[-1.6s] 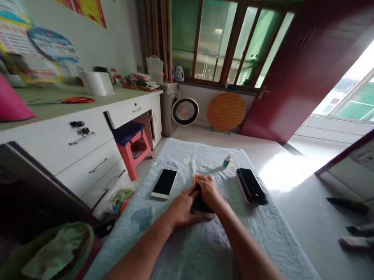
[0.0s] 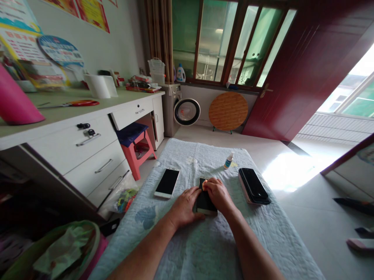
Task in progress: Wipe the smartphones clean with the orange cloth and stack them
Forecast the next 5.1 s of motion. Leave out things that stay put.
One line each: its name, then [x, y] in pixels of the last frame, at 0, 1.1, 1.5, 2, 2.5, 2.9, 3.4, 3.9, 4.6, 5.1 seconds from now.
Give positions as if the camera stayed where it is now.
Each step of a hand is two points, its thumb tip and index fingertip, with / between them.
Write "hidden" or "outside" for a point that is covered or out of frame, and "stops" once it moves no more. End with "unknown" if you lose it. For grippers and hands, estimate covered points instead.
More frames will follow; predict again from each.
orange cloth: [205, 185] [202, 185] [200, 198] [208, 181] [200, 178] [212, 178] [200, 176] [206, 176] [211, 176] [214, 192]
right hand: [206, 187]/[203, 191] [205, 186]/[203, 191] [203, 197]/[201, 204] [210, 181]/[207, 184] [203, 181]/[200, 183] [215, 179]/[211, 182] [203, 180]/[199, 181] [209, 175]/[207, 178] [215, 176]/[212, 178] [218, 193]/[216, 196]

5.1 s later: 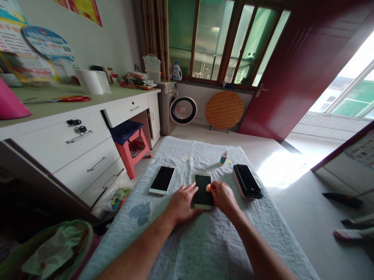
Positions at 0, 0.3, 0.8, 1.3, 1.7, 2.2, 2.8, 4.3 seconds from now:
orange cloth: [209, 188] [210, 204] [209, 191] [214, 194] [209, 191] [214, 191] [213, 204] [203, 185]
left hand: [201, 212]/[200, 189] [202, 211]/[199, 189] [202, 212]/[200, 188] [202, 212]/[201, 188] [202, 212]/[201, 187] [202, 212]/[200, 189] [202, 211]/[199, 189] [196, 193]/[196, 191]
right hand: [213, 189]/[211, 192] [215, 203]/[213, 209] [212, 189]/[210, 193] [208, 173]/[206, 176] [195, 172]/[195, 175] [212, 174]/[209, 175] [211, 198]/[213, 202] [206, 185]/[202, 188]

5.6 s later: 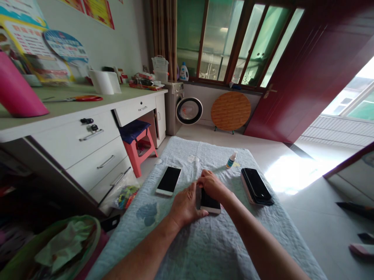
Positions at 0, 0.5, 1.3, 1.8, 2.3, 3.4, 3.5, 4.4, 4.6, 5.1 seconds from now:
orange cloth: [210, 192] [199, 187] [199, 179] [199, 185] [212, 189] [213, 191] [213, 192] [228, 202] [223, 198] [211, 189]
gold-edged smartphone with black screen: [210, 195] [210, 196] [210, 195] [210, 195] [210, 195] [211, 194] [210, 195] [212, 192] [213, 192] [222, 183]
left hand: [207, 213]/[200, 185] [208, 213]/[201, 190] [208, 211]/[200, 187] [207, 211]/[206, 191] [208, 211]/[207, 198] [208, 212]/[207, 199] [208, 211]/[207, 198] [200, 201]/[198, 184] [203, 205]/[203, 181] [211, 211]/[208, 184]
right hand: [201, 185]/[200, 188] [201, 187]/[201, 192] [200, 177]/[200, 180] [201, 180]/[200, 182] [202, 172]/[202, 174] [202, 176]/[202, 178] [202, 176]/[202, 179] [201, 202]/[200, 207] unknown

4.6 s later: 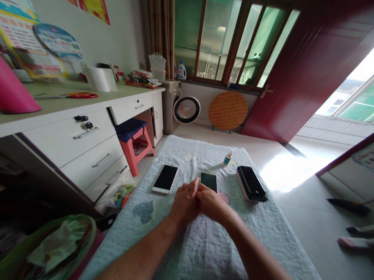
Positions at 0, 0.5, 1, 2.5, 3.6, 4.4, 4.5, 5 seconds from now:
orange cloth: [219, 195] [207, 186] [216, 182] [206, 190] [198, 175] [201, 200] [205, 197] [203, 197]
gold-edged smartphone with black screen: [209, 189] [218, 180] [219, 180] [205, 190] [205, 192] [205, 189] stops
left hand: [199, 202]/[199, 179] [207, 207]/[204, 181] [206, 208]/[205, 188] [204, 210]/[202, 188] [203, 209]/[204, 188] [203, 207]/[201, 186] [203, 209]/[202, 189] [203, 210]/[202, 189]

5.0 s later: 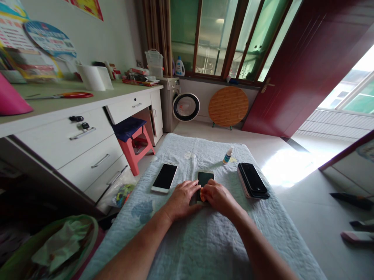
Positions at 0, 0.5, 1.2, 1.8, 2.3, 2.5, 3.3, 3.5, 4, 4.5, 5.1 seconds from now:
orange cloth: [203, 195] [214, 205] [203, 200] [221, 212] [219, 194] [219, 195] [222, 190] [221, 191] [215, 195] [213, 208] [197, 203]
left hand: [203, 209]/[202, 187] [202, 208]/[203, 188] [203, 209]/[202, 190] [200, 207]/[202, 190] [200, 208]/[202, 190] [201, 208]/[203, 190] [201, 208]/[202, 190] [202, 208]/[202, 190] [200, 207]/[201, 190] [201, 207]/[202, 190] [199, 197]/[202, 190]
right hand: [206, 195]/[204, 200] [214, 204]/[211, 206] [205, 199]/[203, 203] [217, 205]/[212, 208] [213, 177]/[210, 180] [207, 172]/[204, 175] [217, 171]/[214, 174] [217, 174]/[216, 178] [215, 195]/[217, 202] [219, 209]/[214, 214] [200, 203]/[198, 206]

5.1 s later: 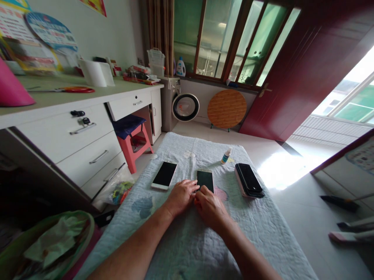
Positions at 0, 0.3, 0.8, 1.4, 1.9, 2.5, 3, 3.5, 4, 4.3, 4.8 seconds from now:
orange cloth: [196, 200] [198, 202] [215, 204] [211, 186] [220, 192] [199, 170] [197, 182] [198, 187] [221, 187] [221, 194] [206, 184]
left hand: [198, 195]/[201, 188] [197, 196]/[201, 188] [198, 198]/[200, 188] [201, 205]/[201, 188] [202, 206]/[201, 189] [205, 206]/[203, 189] [202, 205]/[200, 189] [202, 205]/[201, 190] [203, 203]/[195, 183] [199, 200]/[194, 178] [205, 207]/[202, 186]
right hand: [199, 200]/[197, 203] [202, 201]/[202, 205] [219, 204]/[216, 207] [214, 186]/[213, 189] [213, 170]/[211, 172] [201, 168]/[197, 167] [195, 179]/[195, 181] [197, 172]/[196, 175] [197, 188]/[196, 191] [199, 201]/[196, 204] [207, 183]/[207, 188]

